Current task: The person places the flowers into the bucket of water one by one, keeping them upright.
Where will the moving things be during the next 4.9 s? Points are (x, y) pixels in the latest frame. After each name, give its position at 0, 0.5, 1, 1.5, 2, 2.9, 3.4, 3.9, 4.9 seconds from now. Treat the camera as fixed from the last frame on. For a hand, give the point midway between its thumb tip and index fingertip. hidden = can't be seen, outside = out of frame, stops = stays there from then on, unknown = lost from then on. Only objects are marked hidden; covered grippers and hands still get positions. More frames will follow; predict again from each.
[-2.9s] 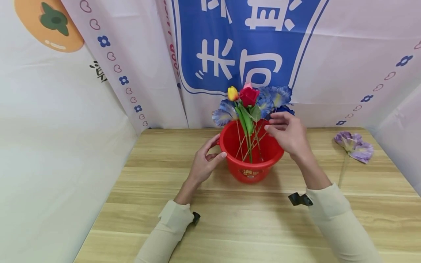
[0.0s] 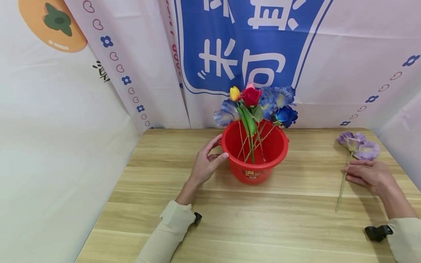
purple flower with long stem: (352, 153) (352, 141) (353, 128) (341, 103) (325, 86) (292, 72) (272, 88) (267, 94) (262, 101)

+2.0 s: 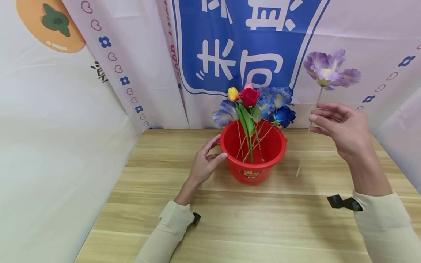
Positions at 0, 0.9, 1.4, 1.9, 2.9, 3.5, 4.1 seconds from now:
purple flower with long stem: (322, 86) (290, 73) (270, 88) (265, 95) (261, 101) stops
right hand: (306, 112) (274, 99) (261, 111) (256, 117) (253, 125) (265, 124) unknown

